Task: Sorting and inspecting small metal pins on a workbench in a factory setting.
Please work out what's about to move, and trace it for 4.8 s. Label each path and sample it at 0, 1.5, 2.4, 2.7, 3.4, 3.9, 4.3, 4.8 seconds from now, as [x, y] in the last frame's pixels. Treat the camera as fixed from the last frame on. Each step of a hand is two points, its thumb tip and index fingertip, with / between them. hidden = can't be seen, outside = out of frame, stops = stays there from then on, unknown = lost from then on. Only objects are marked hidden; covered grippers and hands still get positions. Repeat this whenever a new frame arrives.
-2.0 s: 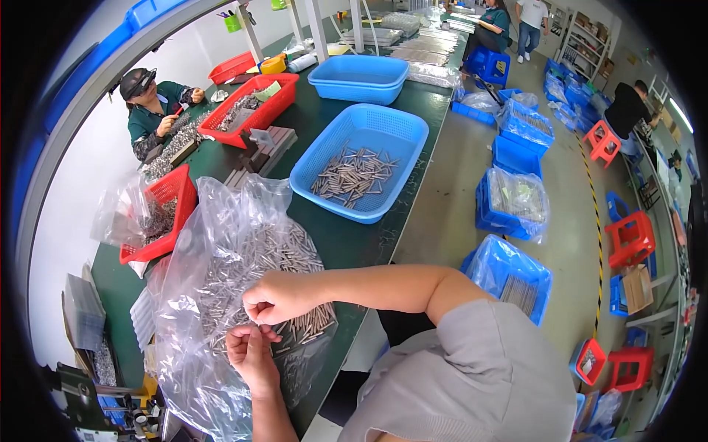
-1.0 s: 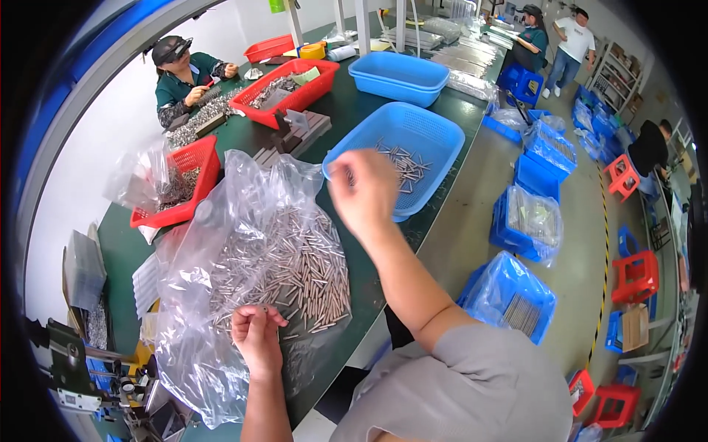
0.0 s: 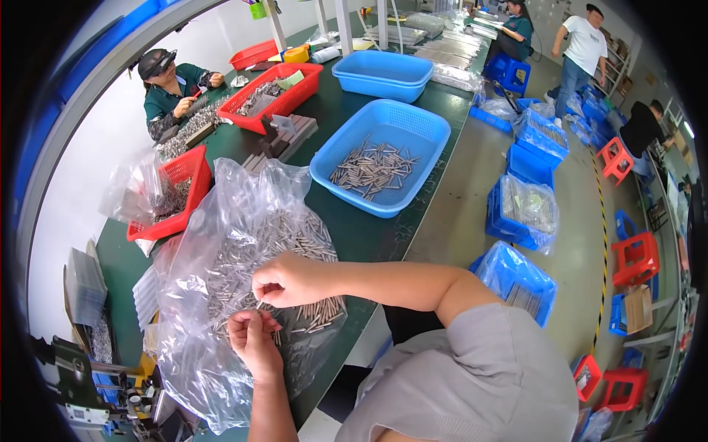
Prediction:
right hand: [268, 298]/[265, 294] [290, 285]/[285, 271] [273, 309]/[275, 303] [270, 309]/[273, 302] [269, 315]/[274, 303] [292, 233]/[293, 227] [279, 311]/[280, 305] [273, 299]/[270, 296]

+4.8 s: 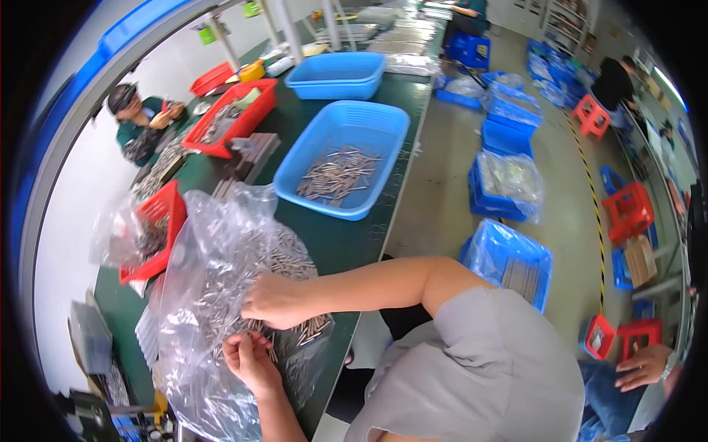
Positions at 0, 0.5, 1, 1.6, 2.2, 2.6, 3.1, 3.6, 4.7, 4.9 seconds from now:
small metal pin: hidden [234, 312] [242, 328] [248, 334] hidden hidden hidden hidden hidden hidden
right hand: [265, 318]/[261, 315] [243, 315]/[241, 310] [250, 327]/[251, 325] [256, 339]/[253, 329] [237, 282]/[243, 273] [301, 181]/[311, 173] [278, 322]/[279, 317] [253, 315]/[254, 311] [243, 329]/[244, 323] [244, 333]/[244, 325]

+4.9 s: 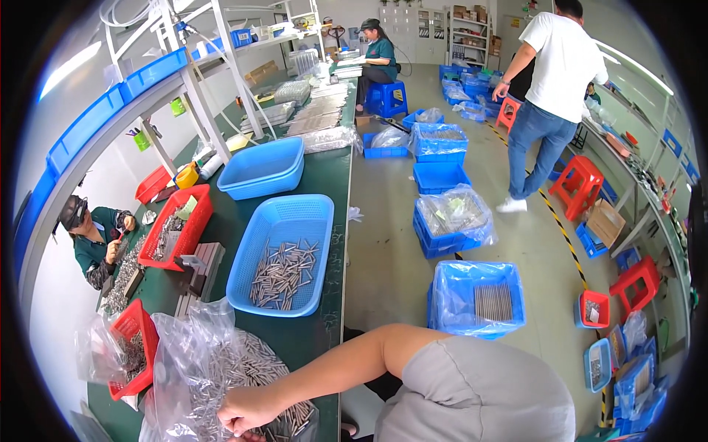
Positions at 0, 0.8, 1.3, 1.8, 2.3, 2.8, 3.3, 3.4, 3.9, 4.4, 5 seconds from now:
small metal pin: [230, 429] [236, 435] [222, 398] hidden hidden hidden hidden hidden hidden hidden hidden
small metal pin: hidden hidden hidden hidden hidden [255, 405] [249, 416] [250, 418] [259, 431] [219, 340] hidden
left hand: [240, 440]/[239, 438] outside/[239, 439] [244, 435]/[243, 435] [240, 429]/[239, 429] [237, 429]/[237, 430] [239, 427]/[239, 428] [247, 427]/[246, 425] [248, 427]/[247, 425] [258, 433]/[258, 432] [248, 432]/[247, 433] [234, 439]/[235, 440]
right hand: [240, 434]/[238, 427] [243, 437]/[244, 430] [227, 390]/[226, 388] [265, 378]/[260, 376] [253, 392]/[244, 388] [253, 399]/[250, 396] [254, 409]/[248, 410] [254, 412]/[249, 413] [266, 432]/[261, 423] [223, 338]/[228, 333] [267, 432]/[262, 426]

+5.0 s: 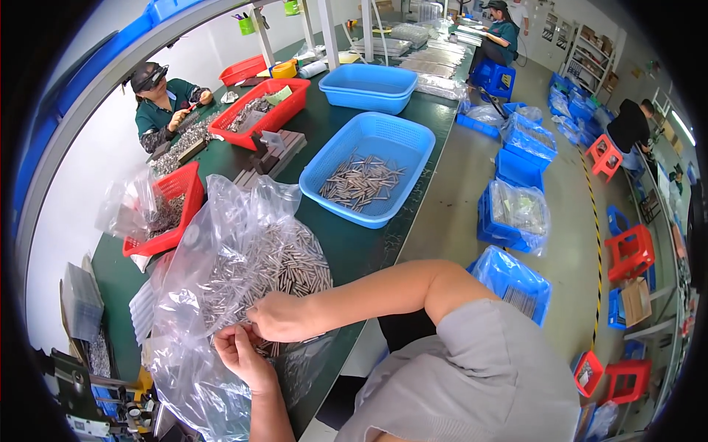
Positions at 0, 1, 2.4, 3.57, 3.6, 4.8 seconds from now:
right hand: [271, 333]/[269, 325] [258, 321]/[257, 312] [273, 336]/[271, 329] [258, 318]/[257, 313] [258, 318]/[258, 313] [291, 315]/[282, 309]

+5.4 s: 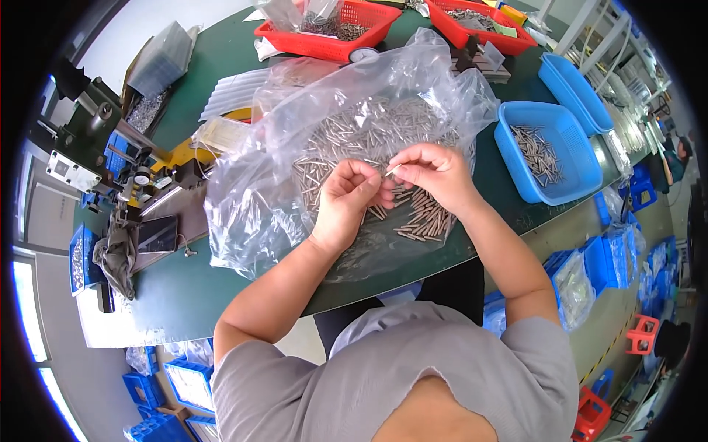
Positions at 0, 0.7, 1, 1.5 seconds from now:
small metal pin: [391, 171] [368, 181] [467, 116] hidden
left hand: [373, 176]/[373, 173] [364, 183]/[364, 181] [361, 176]/[361, 176] [348, 174]/[345, 172]
right hand: [399, 169]/[393, 163] [379, 189]/[380, 184] [474, 125]/[479, 126] [381, 207]/[383, 192]

